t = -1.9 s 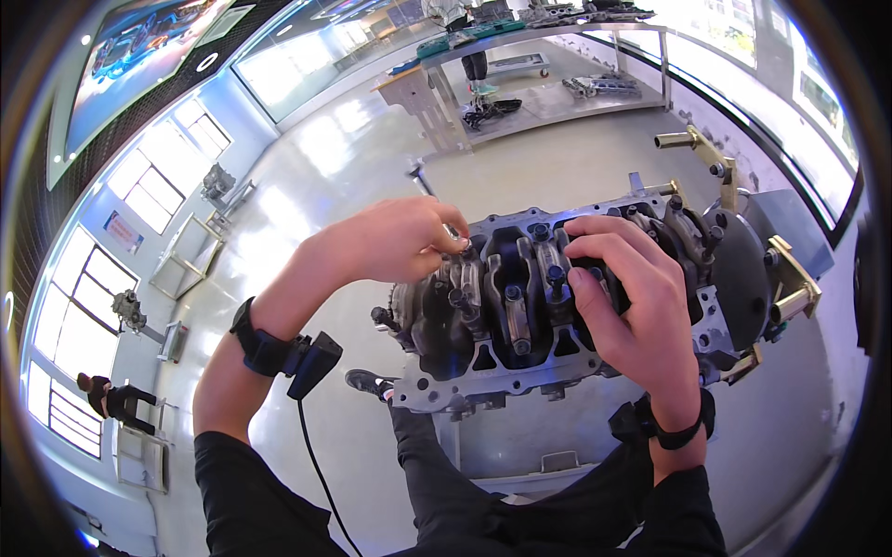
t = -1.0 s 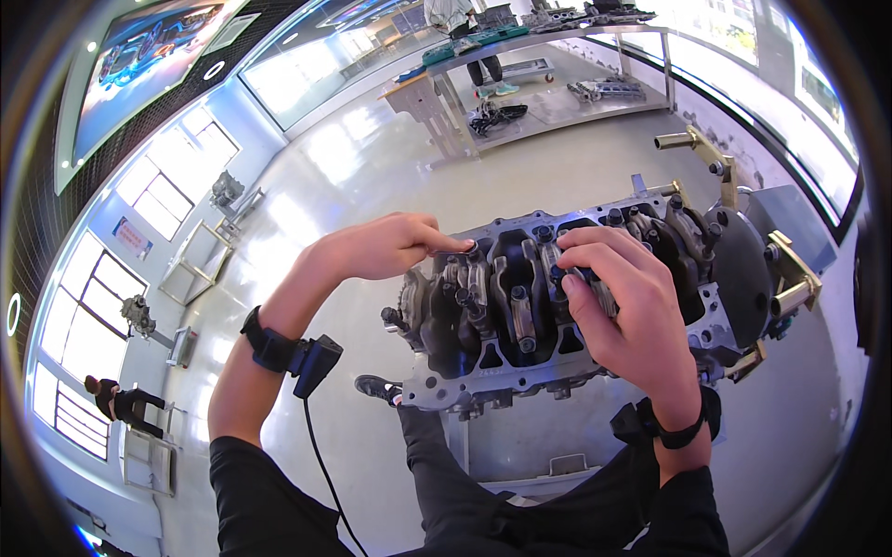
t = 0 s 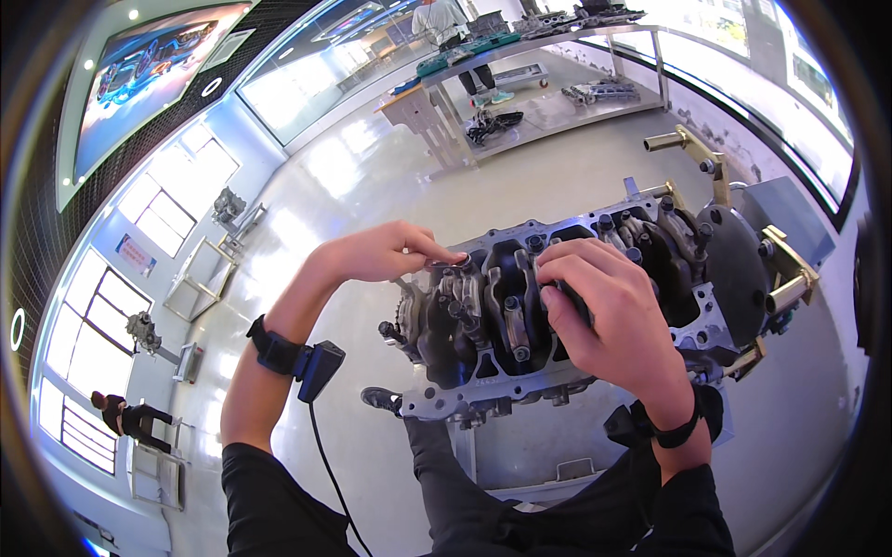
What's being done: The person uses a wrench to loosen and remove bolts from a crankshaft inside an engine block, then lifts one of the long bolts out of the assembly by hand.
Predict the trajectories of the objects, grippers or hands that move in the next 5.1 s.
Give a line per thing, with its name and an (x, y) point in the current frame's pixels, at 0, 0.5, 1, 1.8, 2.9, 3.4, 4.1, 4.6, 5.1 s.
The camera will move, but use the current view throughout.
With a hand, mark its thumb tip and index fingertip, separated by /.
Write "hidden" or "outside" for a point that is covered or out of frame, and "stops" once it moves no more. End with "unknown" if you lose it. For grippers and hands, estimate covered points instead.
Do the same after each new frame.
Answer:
silver combination wrench: (414, 276) (388, 298) (407, 313) (441, 318) (519, 236) (526, 238) (531, 236) stops
left hand: (423, 260)/(465, 256) (428, 264)/(464, 259) (433, 278)/(465, 264) (445, 273)/(465, 258) (439, 272)/(458, 259) (459, 266)/(460, 253) (435, 280)/(460, 263) (436, 287)/(463, 265) (445, 282)/(464, 261)
right hand: (560, 289)/(563, 283) (554, 295)/(551, 285) (549, 305)/(544, 291) (463, 416)/(421, 381) (583, 267)/(580, 224) (596, 268)/(590, 252) (610, 268)/(607, 265) (594, 274)/(585, 273) (616, 258)/(611, 253)

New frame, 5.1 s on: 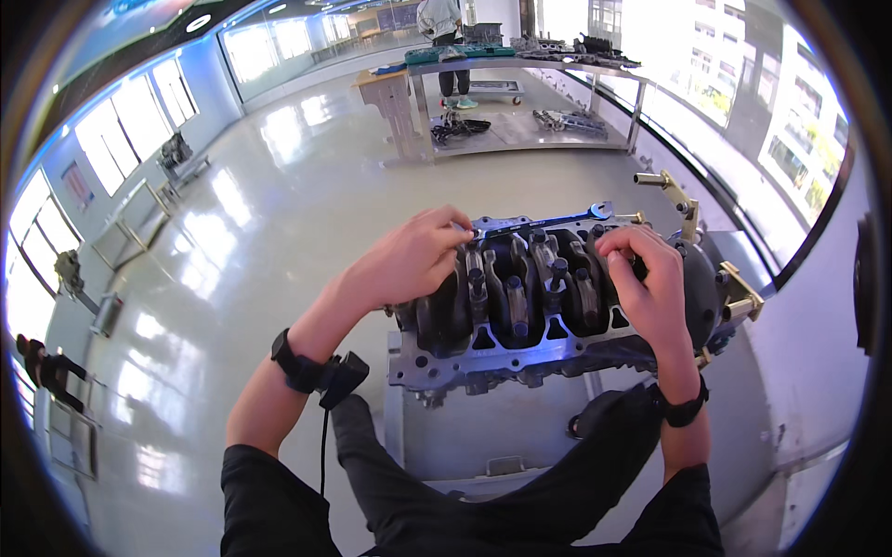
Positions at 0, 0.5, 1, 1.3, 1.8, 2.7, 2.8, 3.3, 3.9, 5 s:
silver combination wrench: (541, 223) (509, 234) (485, 218) (490, 179) (492, 206) (496, 231) (497, 221) (492, 182) (536, 207) (558, 217)
left hand: (451, 252)/(472, 237) (466, 257)/(473, 239) (467, 244)/(471, 239) (470, 254)/(476, 231) (462, 245)/(464, 229) (458, 253)/(467, 247) (458, 250)/(463, 249) (459, 253)/(460, 257) stops
right hand: (619, 257)/(615, 253) (537, 237)/(531, 223) (487, 240)/(494, 235) (502, 229)/(496, 224) (503, 213)/(502, 204) (503, 241)/(522, 231) (503, 226)/(503, 217) (508, 191)/(504, 179) (546, 207)/(557, 198) (584, 208)/(609, 213)

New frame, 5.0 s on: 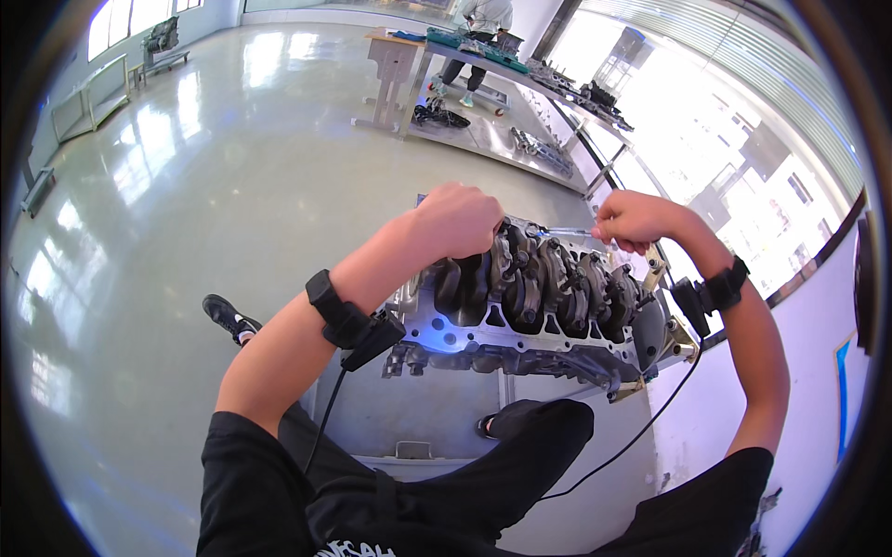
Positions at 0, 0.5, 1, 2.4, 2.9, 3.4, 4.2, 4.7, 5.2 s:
silver combination wrench: (573, 231) (554, 247) (550, 263) (512, 181) (463, 170) (461, 182) hidden hidden hidden
left hand: (480, 231)/(479, 236) (479, 234)/(478, 234) (481, 221)/(494, 210) (485, 230)/(500, 224) (484, 224)/(504, 222) (492, 233)/(498, 238) (508, 239)/(512, 224) (513, 240)/(520, 221) (506, 244)/(516, 227)
right hand: (598, 232)/(615, 244) (583, 258)/(576, 274) (570, 268)/(559, 295) (508, 147)/(507, 144) (427, 139)/(430, 139) (418, 159)/(421, 154) (480, 149)/(462, 134) unknown

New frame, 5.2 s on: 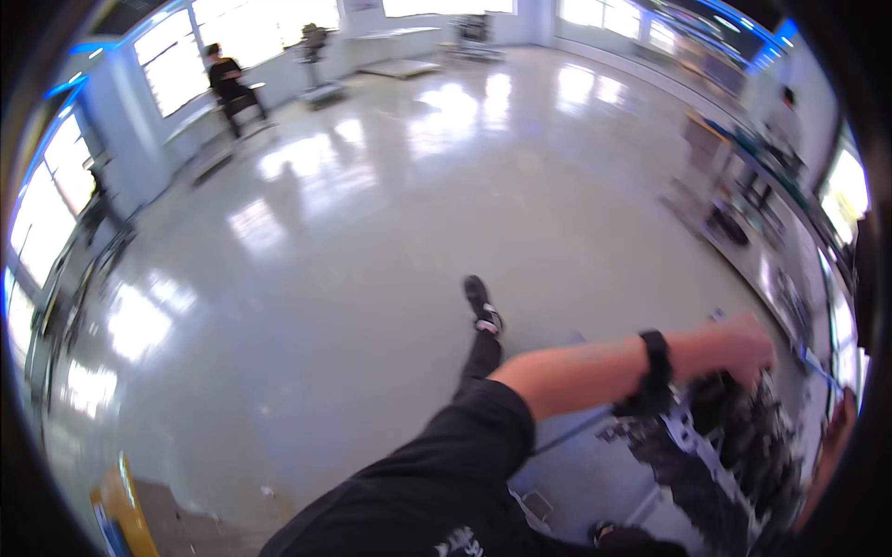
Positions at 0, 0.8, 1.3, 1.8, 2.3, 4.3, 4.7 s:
silver combination wrench: hidden (776, 402) (763, 412) (753, 407) (762, 408) (791, 379) (786, 361)
left hand: (745, 379)/(756, 369) (743, 346)/(756, 339) (745, 347)/(763, 330) (735, 356)/(748, 347) (745, 366)/(755, 352) stops

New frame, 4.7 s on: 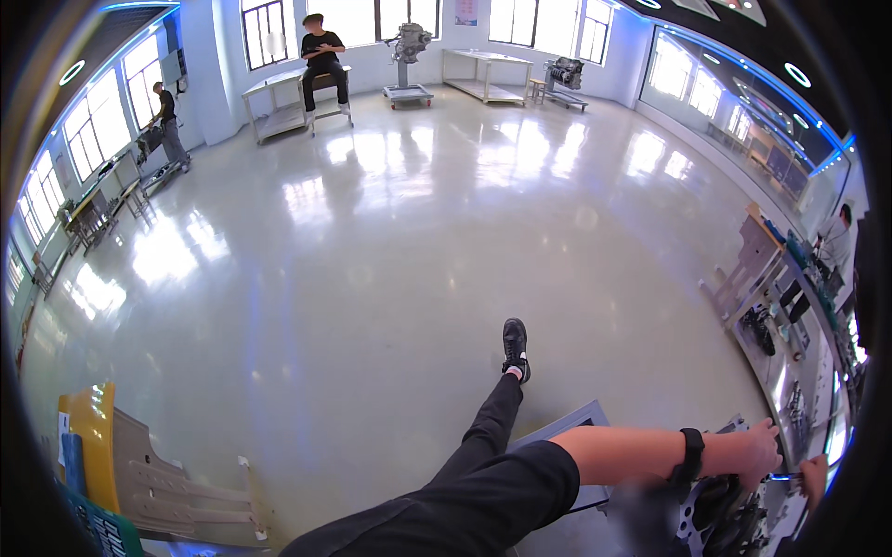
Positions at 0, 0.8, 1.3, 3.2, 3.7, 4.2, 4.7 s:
silver combination wrench: (785, 478) (791, 448) (778, 433) (791, 453) (793, 449) hidden hidden
left hand: (748, 480)/(763, 460) (747, 484)/(761, 477) (748, 484)/(757, 478) (749, 469)/(755, 456) (750, 466)/(752, 465) (746, 467)/(750, 460) (747, 466)/(755, 456)

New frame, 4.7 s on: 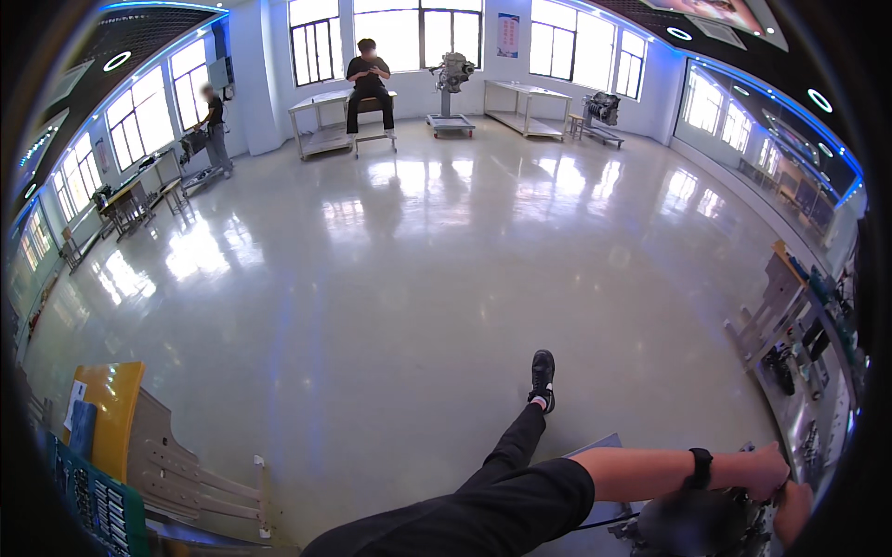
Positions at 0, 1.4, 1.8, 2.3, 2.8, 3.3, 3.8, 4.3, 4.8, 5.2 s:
left hand: (754, 497)/(763, 488) (760, 486)/(768, 482) (760, 490)/(766, 491) (757, 496)/(764, 488) (755, 498)/(753, 495) (757, 510)/(763, 500) (756, 509)/(762, 500) (755, 512)/(760, 509) (757, 506)/(763, 505) (762, 505)/(768, 499)
right hand: (785, 497)/(782, 499) (768, 508)/(761, 523) (765, 512)/(761, 525) (768, 503)/(766, 511) (770, 502)/(768, 506) (776, 512)/(779, 507) (777, 495)/(785, 482) (775, 493)/(785, 471) (781, 498)/(791, 482) (782, 501)/(786, 495)

